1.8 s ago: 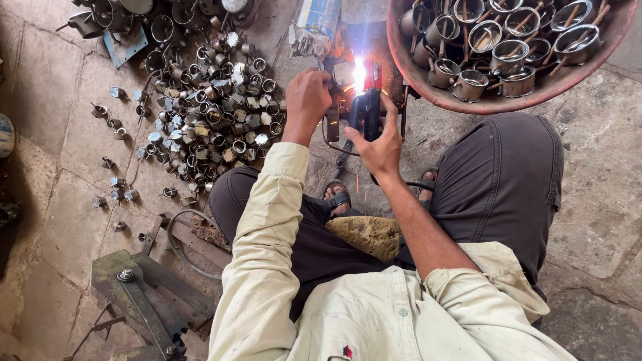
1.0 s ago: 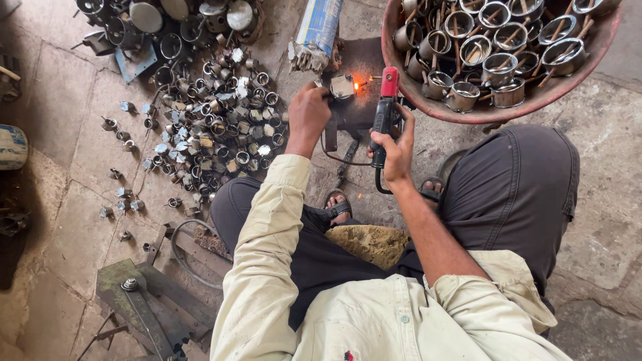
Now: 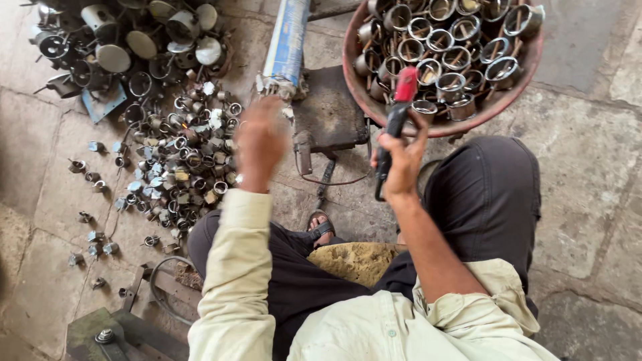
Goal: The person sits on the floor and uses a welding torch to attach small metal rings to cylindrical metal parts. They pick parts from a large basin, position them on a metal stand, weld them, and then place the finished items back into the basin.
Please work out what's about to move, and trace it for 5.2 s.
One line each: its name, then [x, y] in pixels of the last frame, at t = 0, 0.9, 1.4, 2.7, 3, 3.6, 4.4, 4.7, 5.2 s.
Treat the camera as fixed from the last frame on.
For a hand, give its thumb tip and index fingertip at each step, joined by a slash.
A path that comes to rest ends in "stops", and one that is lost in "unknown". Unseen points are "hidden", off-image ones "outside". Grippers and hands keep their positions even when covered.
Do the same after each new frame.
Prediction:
red and black electrode holder: [397, 118] [464, 109] [379, 133] [349, 138] [347, 139] [350, 136] [348, 142] [348, 143] [356, 133]
small metal cylinder with pins: hidden [404, 72] [322, 118] stops
left hand: [278, 121]/[275, 108] [384, 79]/[390, 65] [305, 121]/[305, 117] [300, 130]/[303, 125] stops
right hand: [383, 139]/[405, 112] [457, 120]/[471, 102] [368, 150]/[389, 125] [335, 165]/[361, 134] [336, 165]/[361, 135] [337, 165]/[363, 133] [335, 166]/[358, 133] [334, 166]/[356, 133] [342, 164]/[365, 133]

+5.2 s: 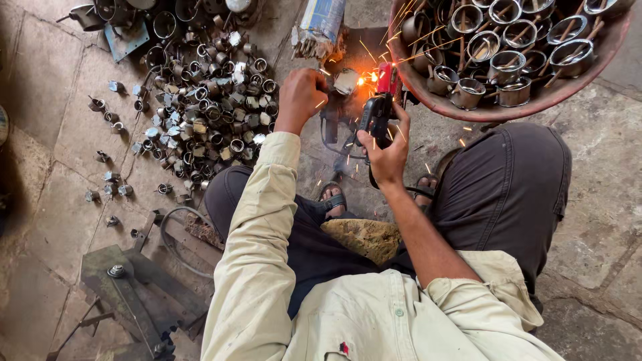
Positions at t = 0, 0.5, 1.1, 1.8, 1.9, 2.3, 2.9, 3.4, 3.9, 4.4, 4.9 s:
red and black electrode holder: [380, 104] [373, 106] [369, 111] [401, 106] [405, 107] [408, 108] [408, 111] [413, 115] [406, 124] [415, 157] [403, 141]
long welding rod: hidden hidden hidden hidden hidden hidden [203, 228] [300, 178] [354, 150] [228, 127] [289, 118]
left hand: [320, 93]/[323, 88] [320, 90]/[323, 86] [321, 94]/[327, 88] [322, 92]/[318, 87] [311, 76]/[303, 75] [288, 57]/[282, 58] [188, 245]/[185, 244] [351, 198]/[351, 178] [362, 183]/[356, 156] [250, 126]/[248, 122] [290, 117]/[281, 115]
right hand: [360, 135]/[389, 105] [357, 135]/[384, 102] [357, 137]/[381, 103] [385, 124]/[407, 99] [394, 121]/[404, 104] [399, 124]/[399, 102] [390, 124]/[396, 103] [394, 132]/[404, 127] [399, 145]/[413, 124] [400, 169]/[398, 143] [401, 167]/[383, 136]

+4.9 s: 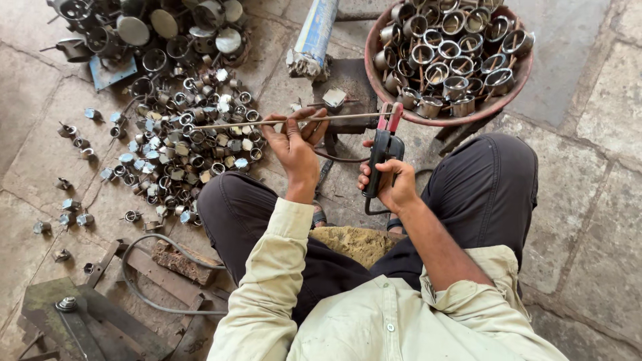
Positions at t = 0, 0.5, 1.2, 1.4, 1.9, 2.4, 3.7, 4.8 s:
red and black electrode holder: [383, 145] [381, 144] [380, 146] [405, 142] [625, 211] [566, 197] [506, 199] [543, 197]
long welding rod: [289, 120] [281, 125] [279, 125] [356, 125] [626, 126] [558, 132] [504, 139] [538, 130]
left hand: [291, 118]/[284, 115] [295, 116]/[290, 113] [306, 114]/[302, 109] [311, 115]/[309, 105] [324, 122]/[315, 104] [356, 105]/[341, 78] [341, 99]/[328, 74] [348, 103]/[340, 79]
right hand: [383, 166]/[366, 144] [378, 167]/[365, 144] [375, 169]/[365, 147] [391, 157]/[394, 135] [564, 207]/[641, 205] [515, 202]/[588, 190] [470, 207]/[528, 183] [497, 203]/[564, 189]

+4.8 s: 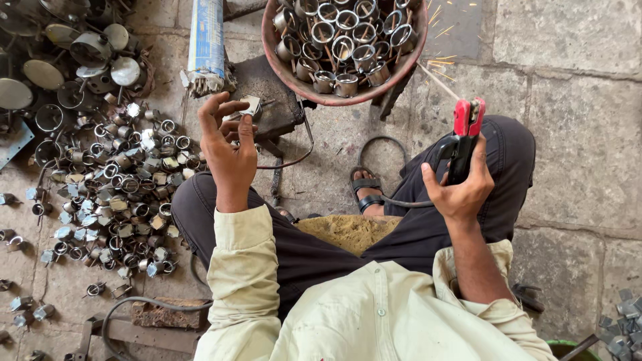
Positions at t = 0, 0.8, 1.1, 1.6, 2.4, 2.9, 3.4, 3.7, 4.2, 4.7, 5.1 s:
red and black electrode holder: [463, 143] [481, 139] [483, 141] [488, 140] [426, 159] [456, 148] [487, 152] [474, 146] [391, 179] [386, 181] [385, 179]
long welding rod: [438, 81] [456, 78] [463, 85] [458, 86] [410, 104] hidden hidden hidden [326, 128] stops
left hand: [248, 116]/[227, 96] [251, 115]/[230, 95] [249, 113]/[228, 92] [218, 122]/[193, 104] [238, 112]/[216, 94] [261, 97]/[242, 76] [254, 96]/[235, 75] [224, 112]/[221, 103] [220, 131]/[217, 121] stops
right hand: [427, 162]/[478, 130] [441, 155]/[492, 130] [440, 157]/[493, 132] [448, 155]/[497, 133] [410, 180]/[442, 141] [425, 168]/[476, 134] [448, 167]/[495, 142] [437, 170]/[476, 143] [369, 206]/[392, 177] [364, 203]/[385, 175] [363, 202]/[385, 173]

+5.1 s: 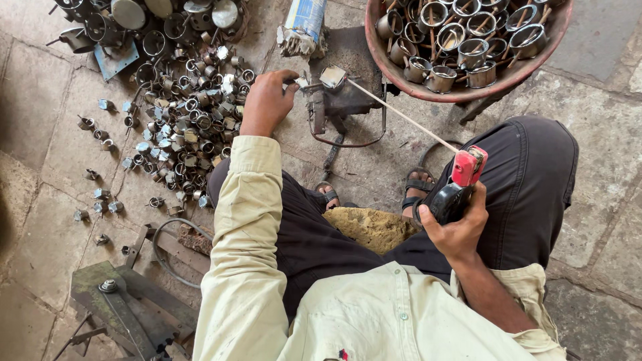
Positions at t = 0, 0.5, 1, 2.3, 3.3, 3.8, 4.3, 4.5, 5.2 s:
red and black electrode holder: [456, 189] [457, 188] [456, 186] [458, 182] [459, 182] [488, 187] [481, 197] [484, 197] [606, 178]
small metal cylinder with pins: [333, 77] [333, 77] [332, 78] [332, 78] [332, 80] [335, 80] [337, 82] [343, 82] [177, 66]
long welding rod: [402, 115] [406, 119] [409, 121] [407, 116] [410, 119] [444, 100] [440, 94] [444, 93] [623, 35]
left hand: [297, 86]/[295, 76] [299, 87]/[299, 76] [299, 90]/[300, 79] [301, 93]/[300, 80] [300, 93]/[301, 82] [305, 95]/[305, 80] [303, 93]/[306, 89] [309, 94]/[311, 93] [189, 77]/[176, 79]
right hand: [423, 205]/[458, 182] [423, 205]/[456, 182] [423, 204]/[457, 180] [423, 201]/[454, 180] [424, 201]/[456, 182] [448, 199]/[483, 179] [440, 210]/[483, 180] [440, 210]/[482, 183] [580, 182]/[602, 163]

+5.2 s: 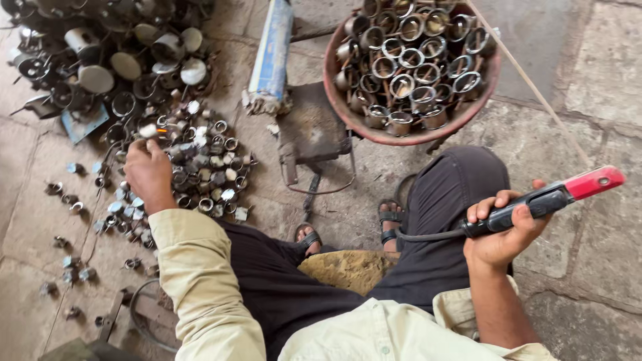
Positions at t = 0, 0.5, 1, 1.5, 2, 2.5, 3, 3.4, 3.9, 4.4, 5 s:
red and black electrode holder: [542, 203] [523, 203] [530, 198] [516, 205] [421, 190] [416, 210] [412, 206] stops
small metal cylinder with pins: hidden hidden hidden [306, 131] [295, 128] stops
long welding rod: [529, 82] [511, 79] [515, 81] [487, 91] [367, 123] [357, 149] stops
left hand: [160, 140]/[149, 142] [399, 110]/[421, 84] [409, 110]/[420, 77] [300, 131]/[294, 124] [280, 136]/[282, 129] [278, 133]/[281, 126] stops
right hand: [521, 209]/[537, 188] [506, 210]/[522, 180] [518, 206]/[526, 181] [487, 209]/[512, 184] [388, 212]/[432, 175] [388, 233]/[427, 194] [386, 229]/[423, 190] stops

